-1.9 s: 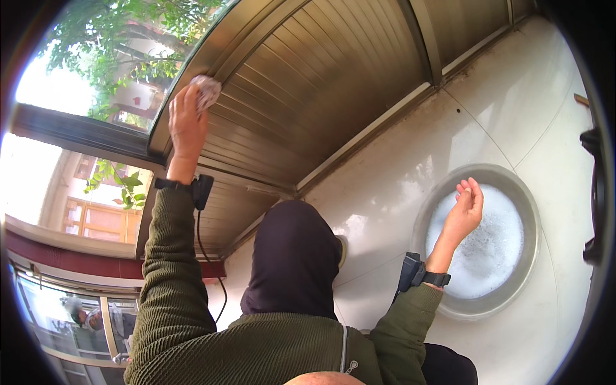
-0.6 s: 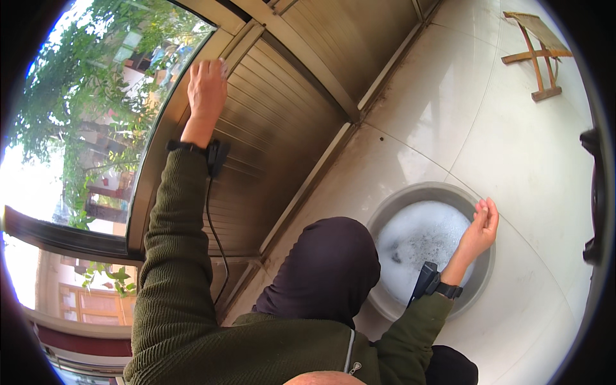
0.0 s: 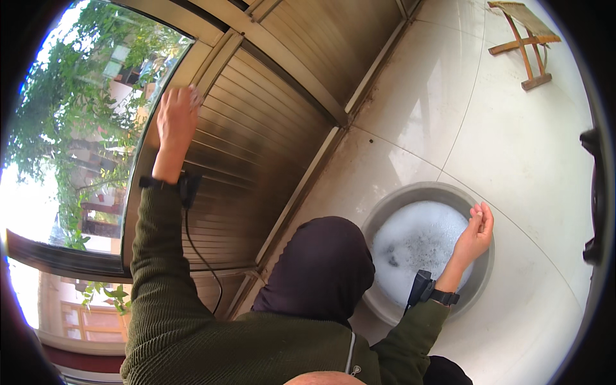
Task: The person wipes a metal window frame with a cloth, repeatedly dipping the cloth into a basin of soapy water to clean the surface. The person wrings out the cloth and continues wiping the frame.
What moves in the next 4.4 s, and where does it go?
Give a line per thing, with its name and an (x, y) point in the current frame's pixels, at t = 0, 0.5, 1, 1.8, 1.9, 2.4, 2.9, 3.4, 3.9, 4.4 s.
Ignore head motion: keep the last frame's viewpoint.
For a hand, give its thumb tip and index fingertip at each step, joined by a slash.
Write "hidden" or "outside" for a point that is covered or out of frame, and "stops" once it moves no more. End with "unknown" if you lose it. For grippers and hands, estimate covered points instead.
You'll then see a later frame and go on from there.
pale pink cloth: (193, 94) (239, 33) (228, 42) (251, 13) (243, 28) (249, 7) (207, 50) (214, 41) (198, 32) (226, 20)
left hand: (196, 101)/(192, 88) (235, 37)/(235, 23) (224, 50)/(225, 37) (243, 25)/(246, 14) (236, 33)/(238, 21) (245, 4)/outside (199, 55)/(204, 35) (206, 44)/(210, 30) (184, 35)/(192, 15) (213, 18)/(222, 1)
right hand: (480, 214)/(483, 203) (478, 207)/(481, 197) (480, 206)/(483, 196) (478, 200)/(480, 190) (477, 200)/(479, 189) (473, 197)/(475, 186) (477, 195)/(479, 184) (473, 192)/(476, 181) stops

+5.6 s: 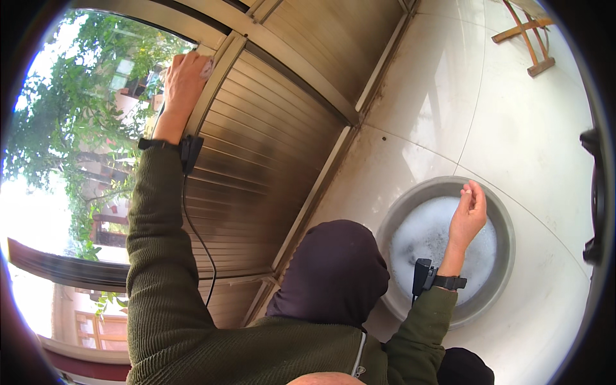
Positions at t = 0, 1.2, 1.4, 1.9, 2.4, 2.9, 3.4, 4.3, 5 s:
pale pink cloth: (206, 67) (212, 55) (248, 37) (232, 61) (217, 87) (221, 73) (209, 94) (202, 111) (200, 119)
left hand: (199, 76)/(208, 58) (204, 51)/(212, 44) (239, 33)/(246, 27) (223, 89)/(227, 86) (207, 91)/(208, 75) (213, 71)/(209, 59) (203, 95)/(198, 87) (196, 111)/(194, 100) (194, 122)/(190, 110)

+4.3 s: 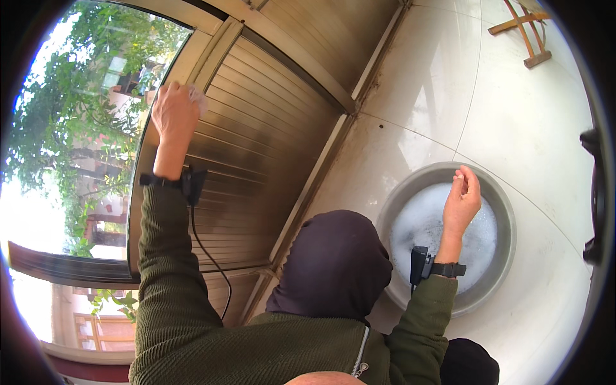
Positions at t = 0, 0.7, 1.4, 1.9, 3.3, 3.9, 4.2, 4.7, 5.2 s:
pale pink cloth: (196, 100) (194, 108) (187, 119) (235, 33) (204, 20) (191, 19) (208, 34) (193, 45) (274, 21)
left hand: (190, 100)/(188, 90) (188, 112)/(184, 99) (181, 125)/(176, 109) (229, 29)/(226, 25) (198, 11)/outside (183, 20)/(192, 4) (193, 41)/(208, 18) (176, 57)/(191, 33) (263, 27)/(277, 11)

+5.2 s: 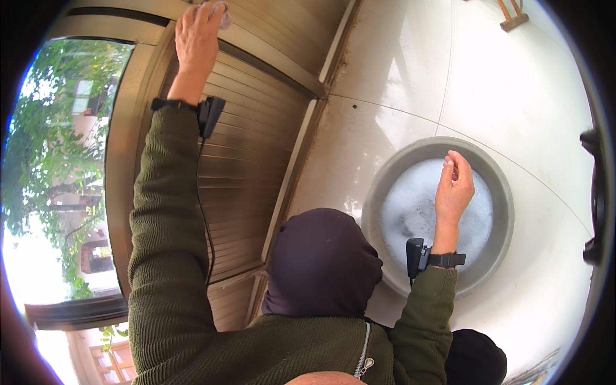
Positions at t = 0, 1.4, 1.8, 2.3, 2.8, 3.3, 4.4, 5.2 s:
pale pink cloth: (221, 16) (261, 45) (309, 84) (280, 53) (290, 80) (214, 56) (216, 58) (195, 43)
left hand: (210, 25)/(223, 5) (257, 41)/(260, 35) (303, 78)/(307, 75) (274, 53)/(278, 46) (310, 89)/(311, 87) (208, 57)/(212, 46) (210, 65)/(217, 52) (185, 55)/(193, 37)
right hand: (450, 162)/(451, 152) (456, 177)/(457, 168) (464, 192)/(465, 183) (455, 184)/(456, 175) (465, 200)/(466, 190) (438, 168)/(437, 159) (444, 167)/(443, 158) (428, 160)/(426, 151)

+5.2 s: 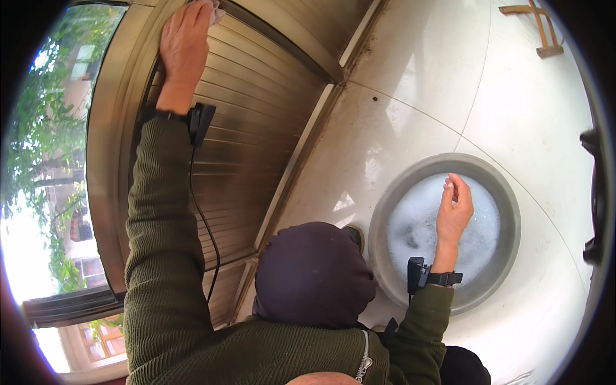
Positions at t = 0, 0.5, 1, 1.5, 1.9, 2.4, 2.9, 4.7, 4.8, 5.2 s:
pale pink cloth: (212, 12) (209, 10) (210, 84) (157, 155) (181, 59) (179, 56) (216, 13) (309, 63) (313, 66) (330, 74)
left hand: (198, 25)/(211, 4) (202, 19)/(212, 2) (202, 103)/(207, 80) (145, 162)/(148, 148) (166, 57)/(170, 45) (163, 56)/(172, 39) (210, 20)/(215, 2) (301, 69)/(309, 60) (306, 73)/(315, 64) (323, 80)/(332, 76)
right hand: (451, 186)/(451, 175) (458, 188)/(457, 178) (459, 188)/(460, 177) (462, 183)/(462, 172) (465, 187)/(465, 176) (461, 184)/(461, 175) (462, 184)/(463, 175) (464, 209)/(465, 199) (465, 211)/(466, 201) (466, 219)/(468, 211)

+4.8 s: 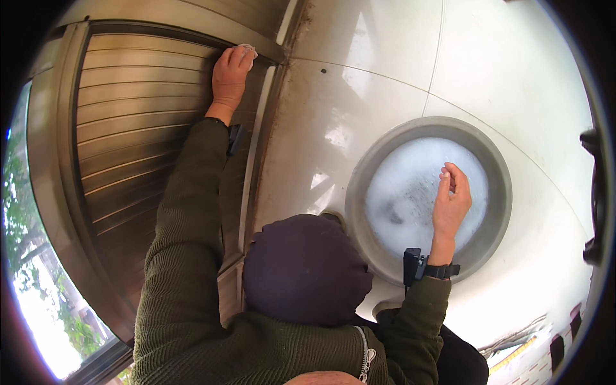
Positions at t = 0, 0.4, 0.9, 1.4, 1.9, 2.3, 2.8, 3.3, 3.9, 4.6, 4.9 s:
pale pink cloth: (247, 53) (270, 55) (265, 57) (254, 129) (192, 62) (248, 95) (263, 82) (186, 90) (182, 84) (111, 137) (136, 130)
left hand: (242, 62)/(250, 50) (264, 63)/(272, 56) (264, 70)/(270, 61) (253, 146)/(254, 141) (184, 74)/(189, 61) (240, 98)/(248, 90) (258, 83)/(265, 76) (178, 108)/(179, 89) (164, 90)/(169, 68) (112, 159)/(109, 141) (127, 147)/(123, 126)
right hand: (449, 175)/(448, 164) (451, 184)/(452, 174) (446, 186)/(447, 176) (433, 171)/(432, 160) (436, 165)/(436, 154) (450, 173)/(449, 163) (449, 174)/(449, 164) (443, 157)/(440, 145) (445, 152)/(442, 140) (453, 153)/(451, 141) (450, 153)/(448, 140)

